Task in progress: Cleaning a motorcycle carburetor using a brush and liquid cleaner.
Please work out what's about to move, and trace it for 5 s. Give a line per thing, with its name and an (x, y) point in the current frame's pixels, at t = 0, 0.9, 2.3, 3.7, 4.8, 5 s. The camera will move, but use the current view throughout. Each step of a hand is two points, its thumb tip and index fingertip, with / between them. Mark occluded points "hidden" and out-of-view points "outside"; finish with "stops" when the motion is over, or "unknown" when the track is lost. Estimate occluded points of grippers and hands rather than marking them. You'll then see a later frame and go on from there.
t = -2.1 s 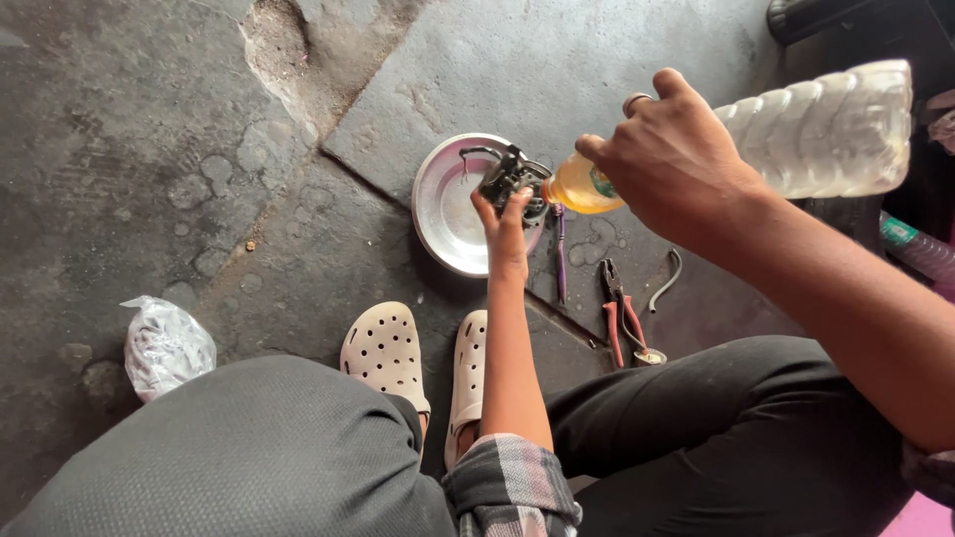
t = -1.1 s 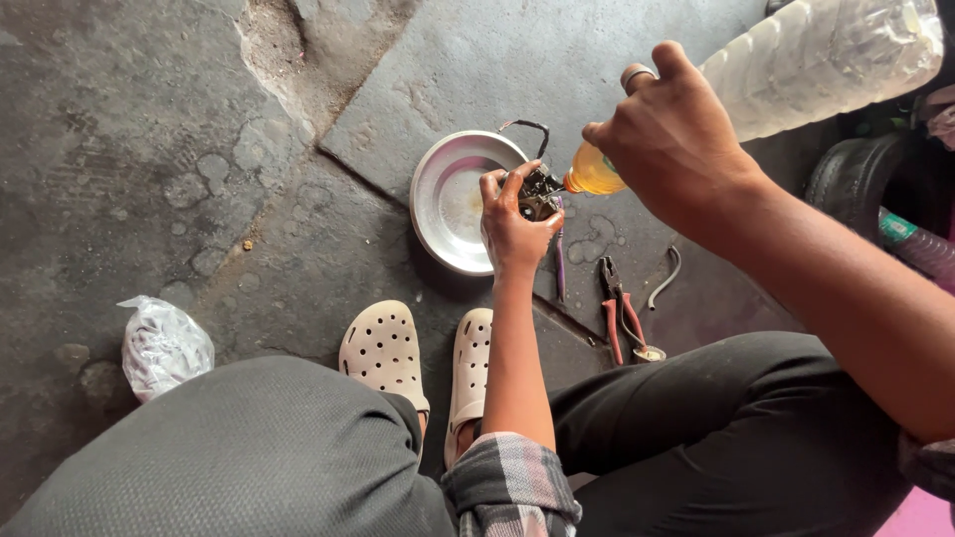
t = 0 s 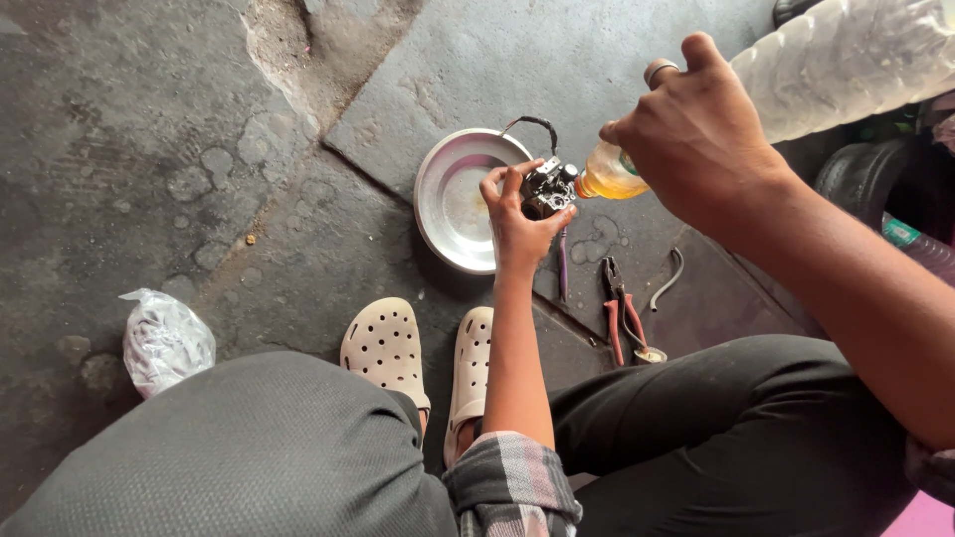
metal carburetor with hose: (546, 188) (541, 203) (511, 220) (511, 214) stops
plastic bottle of yellow liquid with orange cap: (768, 90) (784, 82) (776, 94) (766, 100) (738, 120) (730, 119)
left hand: (573, 210)/(538, 162) (554, 210)/(521, 179) (478, 207)/(514, 180) (480, 202)/(516, 178) (484, 201)/(526, 192) (496, 207)/(528, 191)
right hand: (652, 153)/(627, 141) (665, 138)/(623, 121) (655, 144)/(611, 129) (644, 154)/(622, 144) (620, 171)/(598, 164) (619, 175)/(590, 162)

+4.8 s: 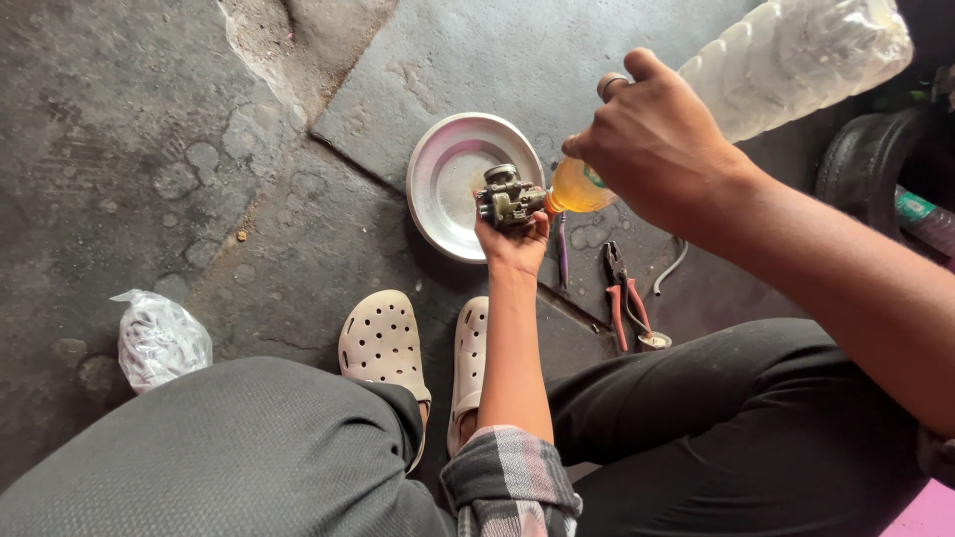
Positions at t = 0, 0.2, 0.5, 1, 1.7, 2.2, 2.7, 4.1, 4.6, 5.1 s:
plastic bottle of yellow liquid with orange cap: (727, 101) (719, 100) (717, 102) (741, 88) (733, 100) (748, 95) (727, 102) (733, 87) (735, 77) (731, 86)
left hand: (477, 193)/(519, 182) (488, 198)/(520, 181) (490, 200)/(521, 181) (484, 196)/(518, 181) (490, 196)/(523, 178) (470, 188)/(503, 165) (467, 191)/(496, 167) (481, 192)/(514, 182) (469, 197)/(507, 179) (470, 198)/(502, 180)
right hand: (607, 159)/(585, 152) (606, 162)/(576, 150) (605, 164)/(584, 161) (620, 148)/(587, 133) (619, 158)/(584, 150) (623, 157)/(595, 140) (614, 156)/(598, 147) (636, 137)/(590, 122) (629, 139)/(583, 113) (623, 143)/(585, 132)

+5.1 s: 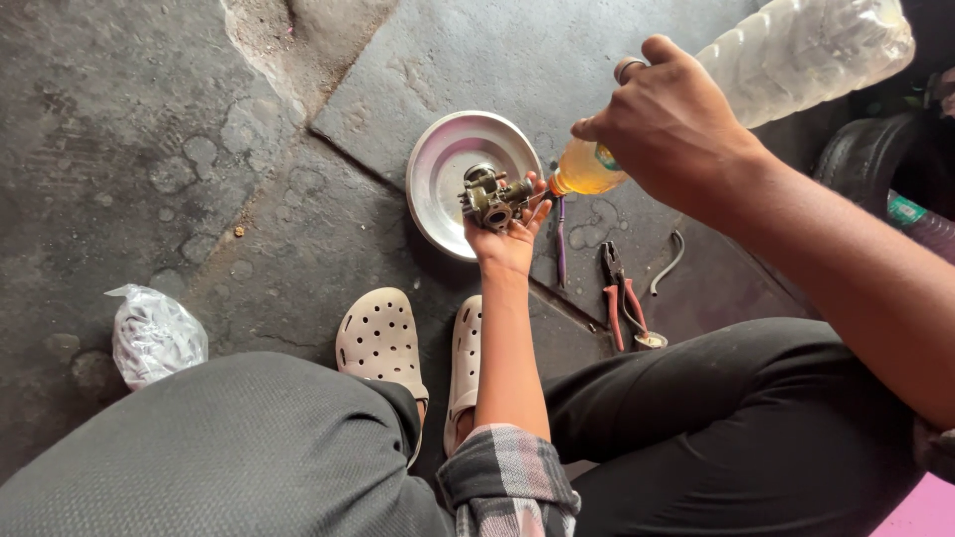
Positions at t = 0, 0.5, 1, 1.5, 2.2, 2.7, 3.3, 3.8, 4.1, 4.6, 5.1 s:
metal carburetor with hose: (492, 198) (490, 198) (493, 197) (504, 212) (532, 210) (479, 201) (477, 200) (488, 211) (504, 219) (531, 221) (530, 239)
plastic bottle of yellow liquid with orange cap: (736, 90) (732, 95) (732, 114) (790, 149) (827, 197) stops
purple toothbrush: (561, 240) (561, 240) (561, 240) (561, 240) (561, 240) (572, 236) (529, 241) (543, 246) (544, 235) (563, 255) (554, 242)
left hand: (472, 197)/(504, 180) (470, 197)/(503, 178) (464, 198)/(498, 177) (464, 200)/(506, 197) (517, 180)/(510, 167) (445, 186)/(479, 177) (439, 190)/(475, 177) (449, 191)/(487, 183) (480, 197)/(491, 188) (531, 214)/(506, 198) (510, 223)/(513, 200)
right hand: (626, 145)/(588, 133) (626, 148)/(595, 138) (633, 167)/(583, 126) (728, 165)/(766, 128) (619, 273)/(640, 262) (589, 268)/(594, 243) (560, 276)/(557, 234) (575, 279)/(567, 242) (581, 274)/(577, 235) (596, 296)/(592, 256) (579, 292)/(585, 249)

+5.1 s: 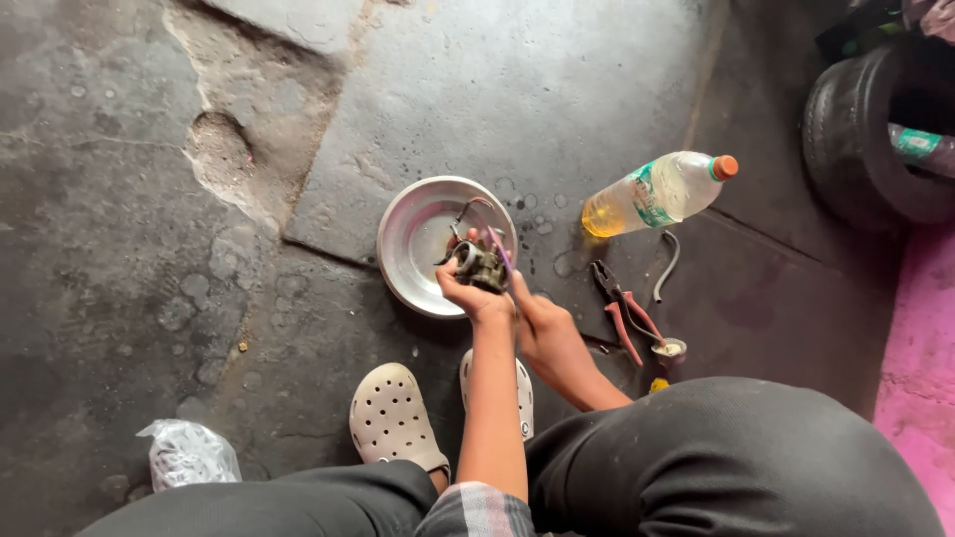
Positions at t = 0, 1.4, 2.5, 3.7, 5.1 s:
metal carburetor with hose: (479, 264) (458, 248) (450, 263) (440, 272) (444, 279)
purple toothbrush: (504, 260) (508, 263) (494, 285) (526, 268) (490, 288)
left hand: (452, 256)/(453, 231) (423, 257)/(428, 234) (435, 261)/(423, 233) (397, 266)/(421, 249) (412, 273)/(420, 256)
right hand: (523, 311)/(517, 267) (533, 317)/(522, 268) (527, 324)/(506, 277) (549, 320)/(535, 279) (523, 328)/(501, 292)

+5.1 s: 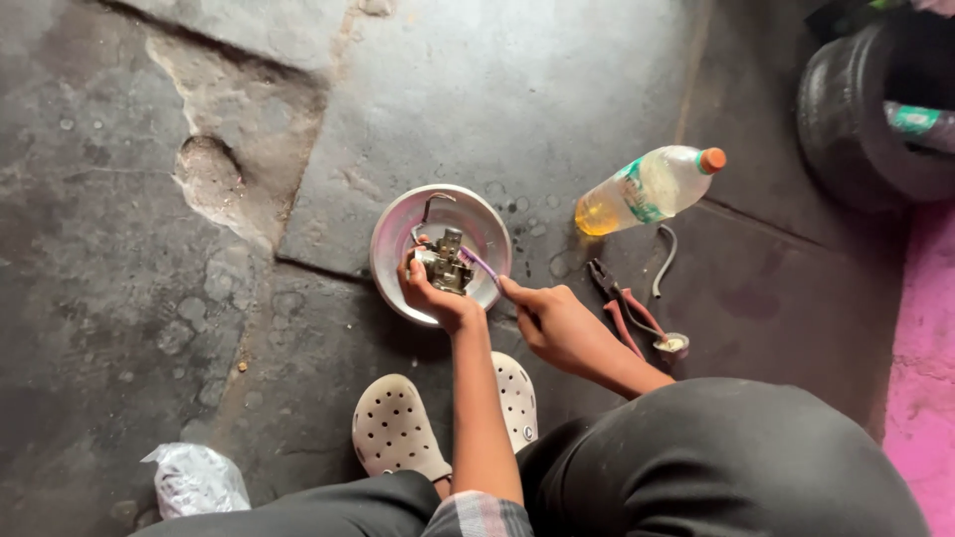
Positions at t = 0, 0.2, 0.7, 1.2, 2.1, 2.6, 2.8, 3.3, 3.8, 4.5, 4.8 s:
metal carburetor with hose: (445, 264) (451, 260) (461, 253) (464, 254) (461, 260) (483, 264) (480, 256) (473, 255) (456, 253) (438, 251) (463, 259)
purple toothbrush: (491, 272) (495, 271) (501, 264) (492, 265) (514, 257) (524, 277) (526, 268) (536, 273) (501, 260) (483, 272) (489, 283)
left hand: (412, 259)/(420, 242) (427, 255)/(427, 239) (436, 248)/(434, 238) (436, 238)/(440, 244) (430, 251)/(443, 238) (483, 252)/(473, 239) (484, 253)/(473, 241) (460, 246)/(445, 236) (420, 244)/(433, 229) (404, 256)/(428, 234) (426, 241)/(459, 230)
right hand: (523, 308)/(500, 273) (524, 301)/(501, 273) (525, 297)/(505, 275) (518, 318)/(505, 272) (541, 303)/(526, 269) (551, 308)/(530, 279) (554, 304)/(532, 274) (575, 310)/(549, 277) (525, 298)/(506, 261) (510, 325)/(494, 280) (521, 318)/(497, 276)

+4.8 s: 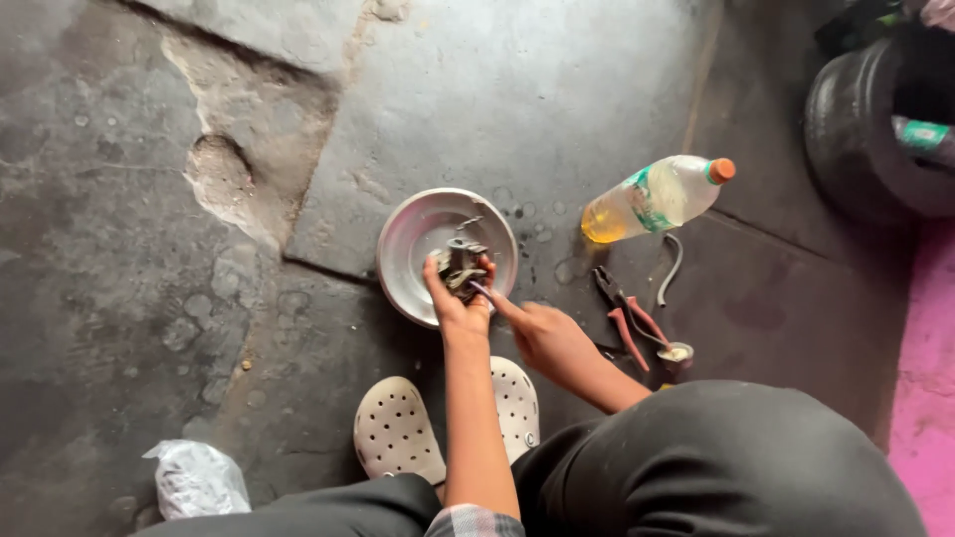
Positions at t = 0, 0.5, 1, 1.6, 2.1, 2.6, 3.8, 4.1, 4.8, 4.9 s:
metal carburetor with hose: (461, 268) (460, 263) (484, 266) (471, 266) (462, 251) (460, 251) (473, 253) (475, 250) (443, 252) (444, 253)
purple toothbrush: (486, 294) (488, 297) (502, 289) (490, 295) (499, 289) (490, 294) (492, 273) (492, 271) (510, 255) (495, 247)
left hand: (425, 250)/(457, 239) (429, 243)/(458, 234) (444, 248)/(468, 244) (435, 256)/(463, 249) (436, 241)/(451, 237) (431, 239)/(456, 232) (439, 244)/(461, 240) (444, 241)/(466, 238) (408, 239)/(436, 234) (404, 240)/(438, 233)
right hand: (519, 329)/(494, 287) (510, 318)/(492, 291) (535, 322)/(506, 285) (507, 319)/(496, 297) (518, 319)/(502, 287) (501, 308)/(483, 292) (518, 312)/(498, 280) (527, 317)/(501, 278) (542, 293)/(517, 257) (530, 289)/(507, 252)

